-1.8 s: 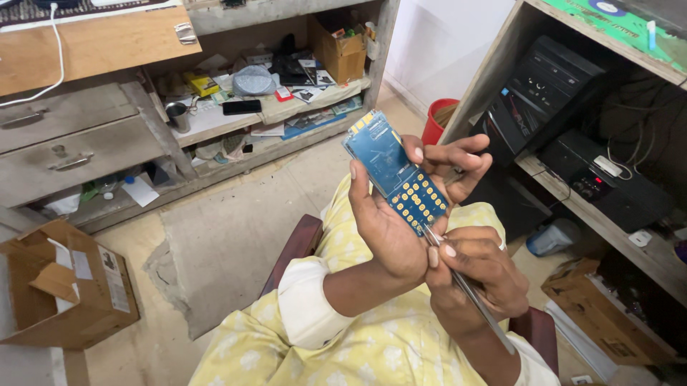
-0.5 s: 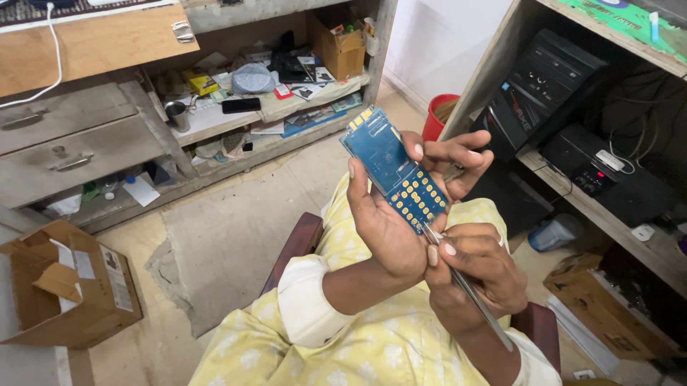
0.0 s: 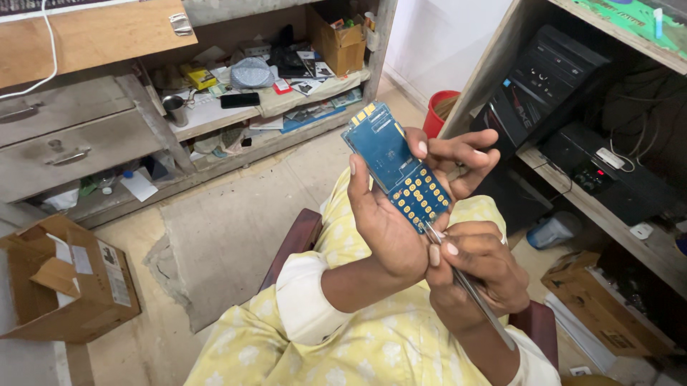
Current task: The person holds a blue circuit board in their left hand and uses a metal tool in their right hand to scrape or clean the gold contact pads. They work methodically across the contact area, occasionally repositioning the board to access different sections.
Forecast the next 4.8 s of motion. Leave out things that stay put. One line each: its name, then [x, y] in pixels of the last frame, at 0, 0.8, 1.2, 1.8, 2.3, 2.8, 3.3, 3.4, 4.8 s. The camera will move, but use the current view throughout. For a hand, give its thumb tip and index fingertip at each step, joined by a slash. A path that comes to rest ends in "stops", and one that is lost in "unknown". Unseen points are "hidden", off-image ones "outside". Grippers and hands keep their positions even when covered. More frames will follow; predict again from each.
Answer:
blue circuit board: [396, 168] [395, 167] [388, 166] [387, 168] [389, 167] [390, 166] [392, 164] [398, 162] [494, 240]
metal tweezers: [469, 285] [487, 295] [473, 291] [467, 289] [465, 288] [467, 288] [513, 278] [576, 291] [603, 217]
left hand: [351, 152]/[420, 176] [345, 155]/[417, 176] [343, 157]/[411, 174] [345, 166]/[415, 177] [345, 162]/[414, 177] [347, 159]/[414, 174] [372, 153]/[419, 173] [387, 150]/[423, 164] [517, 213]/[551, 179]
right hand: [436, 241]/[450, 248] [453, 253]/[475, 251] [437, 251]/[456, 251] [432, 246]/[452, 251] [432, 245]/[450, 250] [432, 243]/[452, 249] [523, 314]/[504, 279] [553, 262]/[504, 252] [625, 204]/[573, 218]

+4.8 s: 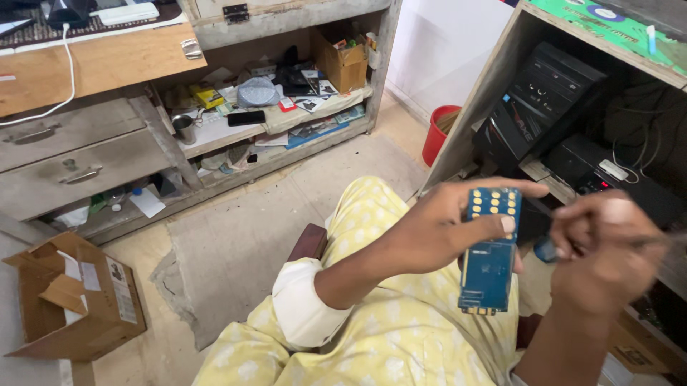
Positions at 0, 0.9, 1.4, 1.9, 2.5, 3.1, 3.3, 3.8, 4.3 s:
blue circuit board: [489, 251] [478, 259] [478, 264] [481, 263] [487, 271] [488, 271] [487, 273] [492, 271] [496, 271]
metal tweezers: [601, 227] [604, 277] [576, 285] [566, 286] [576, 294] [572, 295] [568, 291] [574, 293] [578, 285]
left hand: [510, 224]/[544, 191] [503, 217]/[508, 237] [503, 223]/[510, 234] [508, 219]/[506, 238] [519, 235]/[520, 242] [519, 231]/[512, 243] [520, 232]/[511, 245] [525, 233]/[501, 245] [528, 236]/[509, 243]
right hand: [621, 215]/[572, 228] [574, 249]/[561, 233] [542, 248]/[538, 245] [538, 251]/[543, 244] [542, 258]/[562, 256] [535, 247]/[551, 246] [535, 249]/[551, 249] [532, 248]/[550, 247] [542, 249]/[556, 250]

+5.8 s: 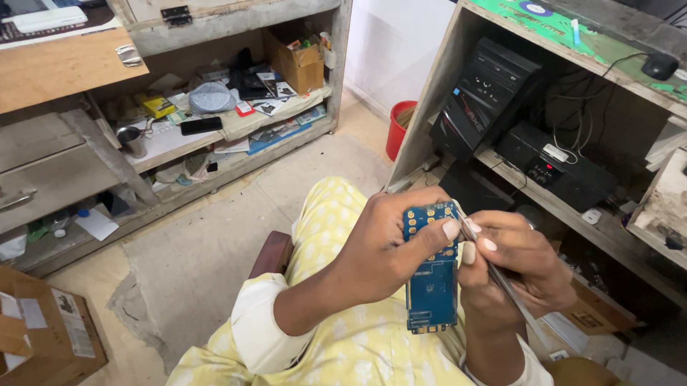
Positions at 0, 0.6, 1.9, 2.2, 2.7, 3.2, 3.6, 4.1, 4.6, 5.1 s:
left hand: [455, 226]/[456, 235] [455, 224]/[448, 235] [452, 221]/[444, 232] [453, 222]/[446, 233] [452, 224]/[442, 238] [450, 227]/[448, 242] [455, 231]/[447, 243] [454, 228]/[446, 242] [457, 230]/[450, 248] [456, 228]/[453, 241]

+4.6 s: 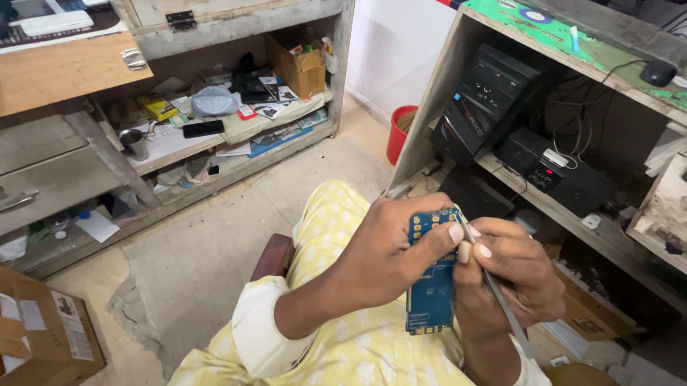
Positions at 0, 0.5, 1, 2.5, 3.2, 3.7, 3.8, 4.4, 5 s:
blue circuit board: [432, 271] [431, 270] [433, 269] [438, 272] [435, 272] [438, 271] [437, 271] [437, 274] [431, 291]
metal tweezers: [493, 284] [493, 285] [496, 285] [502, 290] [506, 287] [504, 290] [504, 288] [510, 277] [534, 319]
left hand: [461, 228]/[453, 246] [460, 226]/[456, 239] [460, 227]/[455, 234] [472, 232]/[472, 245] [468, 236]/[467, 240] [472, 233]/[471, 242] [469, 233]/[471, 240] [468, 239]/[465, 246] [460, 268]/[478, 265]
right hand: [461, 242]/[481, 248] [461, 244]/[483, 249] [467, 236]/[486, 246] [472, 239]/[493, 251] [472, 245]/[496, 250] [472, 246]/[495, 251] [472, 245]/[495, 250] [483, 254]/[513, 249] [520, 285]/[569, 280]

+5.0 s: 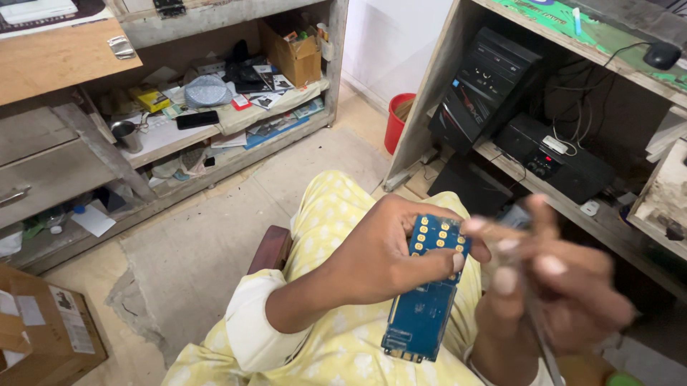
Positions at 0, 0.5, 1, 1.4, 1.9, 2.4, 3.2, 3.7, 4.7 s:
blue circuit board: [427, 287] [433, 279] [430, 281] [431, 278] [438, 269] [438, 266] [442, 264] [441, 249] [442, 245]
metal tweezers: [535, 316] [576, 303] [541, 303] [516, 304] [495, 302] stops
left hand: [457, 263]/[476, 260] [463, 257]/[484, 250] [469, 251]/[482, 250] [466, 245]/[472, 243] [466, 240]/[470, 237] [464, 240]/[466, 237] [467, 240]/[471, 234] [466, 240]/[474, 224] [466, 237]/[473, 224]
right hand: [519, 281]/[571, 276] [553, 260]/[595, 258] [496, 254]/[514, 242] [472, 275]/[482, 254] [466, 279]/[481, 250] [458, 255]/[483, 248] [468, 275]/[478, 253] [466, 264]/[486, 252] [465, 258]/[484, 248]

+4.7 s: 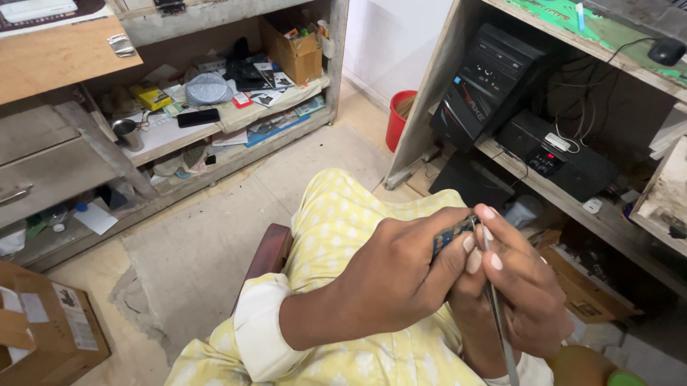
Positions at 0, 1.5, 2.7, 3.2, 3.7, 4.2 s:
blue circuit board: [444, 249] [445, 262] [430, 287] stops
metal tweezers: [496, 302] [503, 300] [524, 309] [525, 305] stops
left hand: [469, 241]/[476, 228] [472, 238]/[478, 228] [466, 248]/[474, 267] [469, 247]/[475, 264] stops
right hand: [468, 261]/[487, 251] [476, 261]/[496, 248] [473, 265]/[499, 261] [478, 248]/[502, 251] [481, 246]/[503, 249] [477, 253]/[502, 251]

